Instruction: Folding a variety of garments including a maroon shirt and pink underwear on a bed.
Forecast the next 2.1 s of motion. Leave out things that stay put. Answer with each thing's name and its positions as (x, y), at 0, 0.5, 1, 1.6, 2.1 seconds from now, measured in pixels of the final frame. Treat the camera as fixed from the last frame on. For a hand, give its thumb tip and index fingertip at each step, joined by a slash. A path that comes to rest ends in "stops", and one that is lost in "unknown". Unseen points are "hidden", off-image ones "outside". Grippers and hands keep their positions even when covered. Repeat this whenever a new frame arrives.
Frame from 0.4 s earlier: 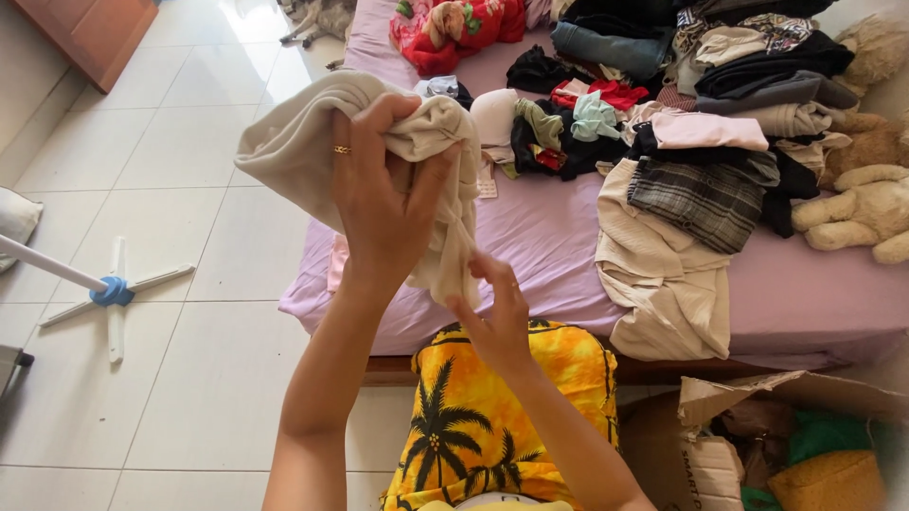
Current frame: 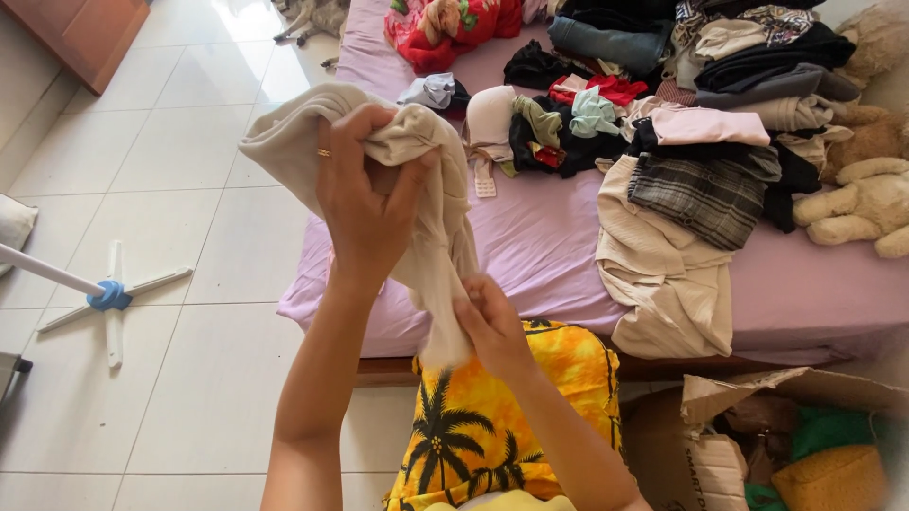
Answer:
cream long-sleeved top: (419, 192) (379, 207) (378, 202) (361, 202) (478, 157)
left hand: (431, 149)/(389, 116) (361, 139)/(303, 115) (340, 137)/(272, 98) (302, 129)/(233, 107) (455, 78)/(418, 53)
right hand: (458, 301)/(458, 295) (470, 426)/(459, 415) (435, 376)/(435, 362) (619, 274)/(618, 269) (780, 192)/(785, 187)

